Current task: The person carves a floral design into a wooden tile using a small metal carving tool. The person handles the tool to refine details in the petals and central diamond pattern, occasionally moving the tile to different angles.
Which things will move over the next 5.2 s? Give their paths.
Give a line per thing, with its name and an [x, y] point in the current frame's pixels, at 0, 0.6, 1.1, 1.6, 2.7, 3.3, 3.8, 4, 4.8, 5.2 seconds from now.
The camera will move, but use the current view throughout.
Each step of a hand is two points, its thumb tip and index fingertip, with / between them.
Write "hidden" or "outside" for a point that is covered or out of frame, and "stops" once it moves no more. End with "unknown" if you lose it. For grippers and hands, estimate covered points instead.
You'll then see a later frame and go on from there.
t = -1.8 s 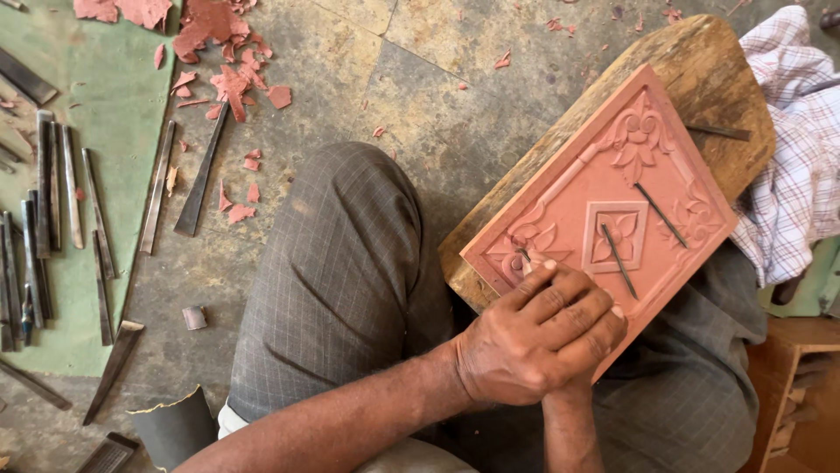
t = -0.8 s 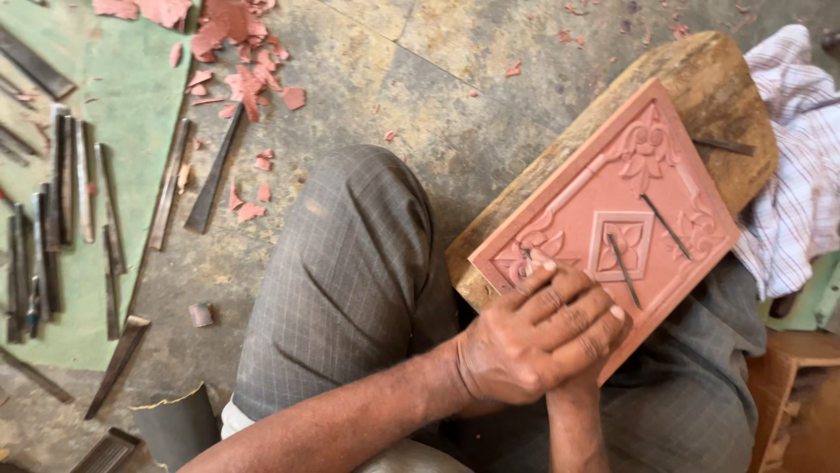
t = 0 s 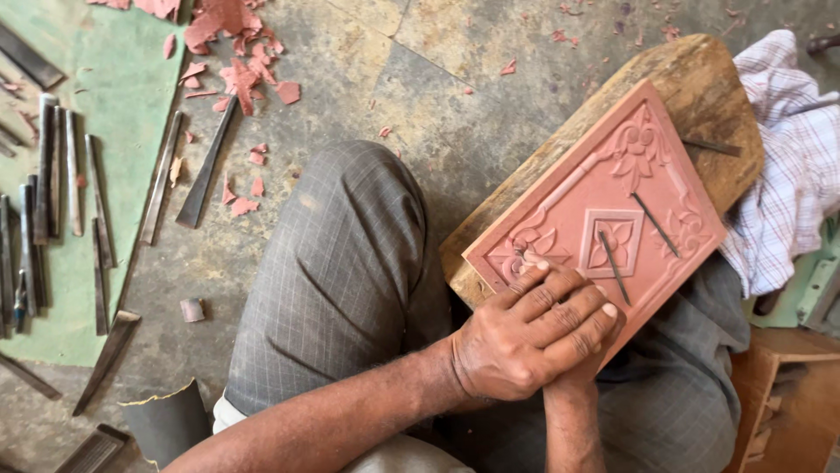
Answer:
right hand: [551, 291]/[537, 272] [578, 290]/[538, 269] [599, 295]/[537, 264] [583, 288]/[530, 263] [539, 289]/[554, 270] [541, 296]/[560, 276] [534, 297]/[561, 278] [535, 296]/[561, 275] [532, 295]/[551, 273] [536, 295]/[553, 272]

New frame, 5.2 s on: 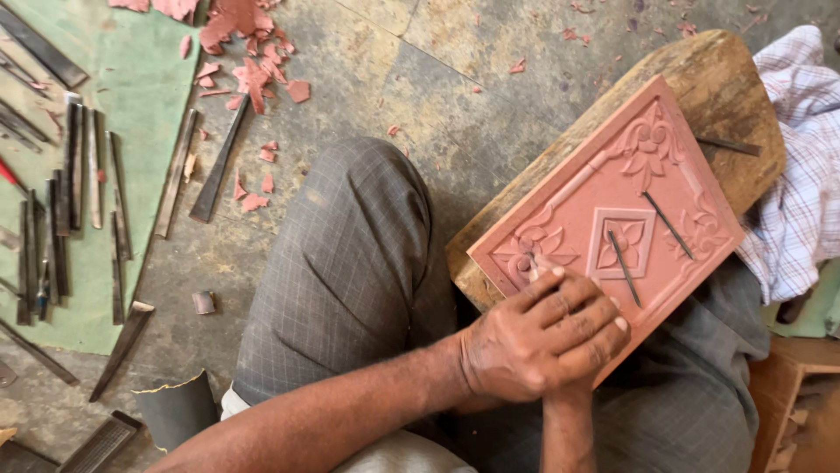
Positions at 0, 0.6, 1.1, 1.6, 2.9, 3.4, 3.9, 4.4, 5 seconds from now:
left hand: [591, 354]/[621, 321] [607, 376]/[638, 344] [618, 353]/[645, 325] [608, 351]/[639, 317] [581, 352]/[613, 315] [576, 356]/[611, 322] [567, 358]/[601, 323] [564, 366]/[598, 331] [565, 359]/[598, 326]
right hand: [546, 293]/[563, 270] [558, 310]/[559, 293] [563, 297]/[571, 280] [559, 301]/[566, 282] [566, 287]/[549, 262] [584, 290]/[556, 260] [572, 292]/[552, 265] stops

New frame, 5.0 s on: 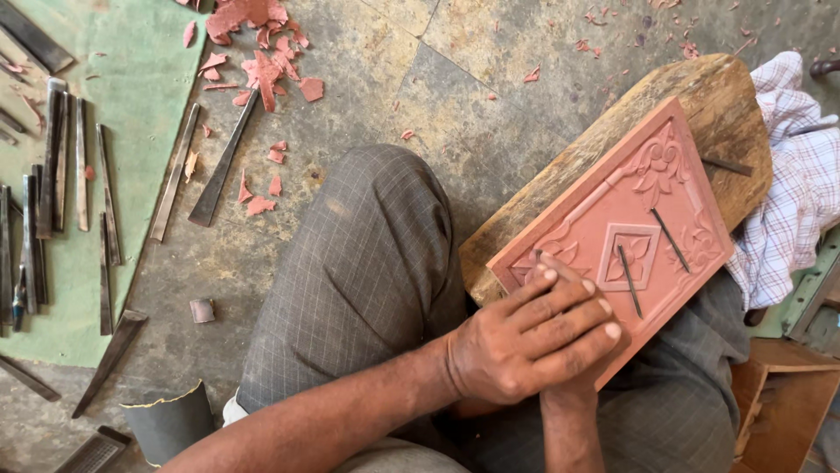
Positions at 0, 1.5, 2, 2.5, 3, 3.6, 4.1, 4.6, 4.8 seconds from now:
thin metal carving chisel: [538, 255] [542, 263] [544, 258] [545, 249] [545, 250] [542, 247] [553, 275] [543, 269] [556, 289]
left hand: [571, 357]/[607, 327] [581, 362]/[617, 335] [586, 367]/[624, 339] [619, 356]/[656, 323] [629, 351]/[667, 316] [627, 354]/[669, 317] [656, 380]/[693, 357] [647, 382]/[686, 347] [667, 403]/[705, 377]
right hand: [566, 290]/[551, 262] [577, 302]/[553, 270] [572, 304]/[554, 275] [578, 295]/[565, 270] [579, 292]/[565, 268] [582, 294]/[568, 272] [582, 319]/[572, 301] [575, 318]/[565, 301] [575, 333]/[564, 316]

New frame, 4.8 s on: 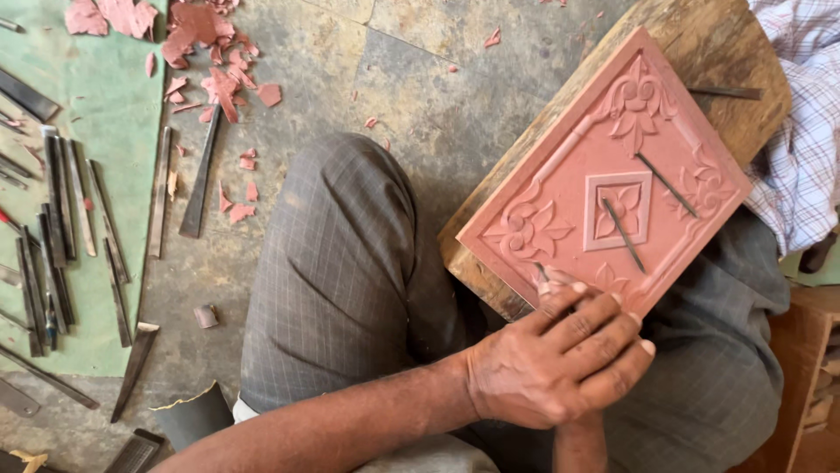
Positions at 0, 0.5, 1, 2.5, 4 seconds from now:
thin metal carving chisel: [541, 271] [603, 310] [612, 276] [613, 246] [648, 324]
left hand: [606, 381]/[642, 350] [555, 390]/[589, 351] [455, 348]/[463, 323] [451, 328]/[458, 308] [498, 363]/[496, 357]
right hand: [564, 314]/[556, 298] [572, 291]/[572, 283] [575, 267]/[596, 260] [584, 243]/[609, 236] [610, 312]/[632, 314]

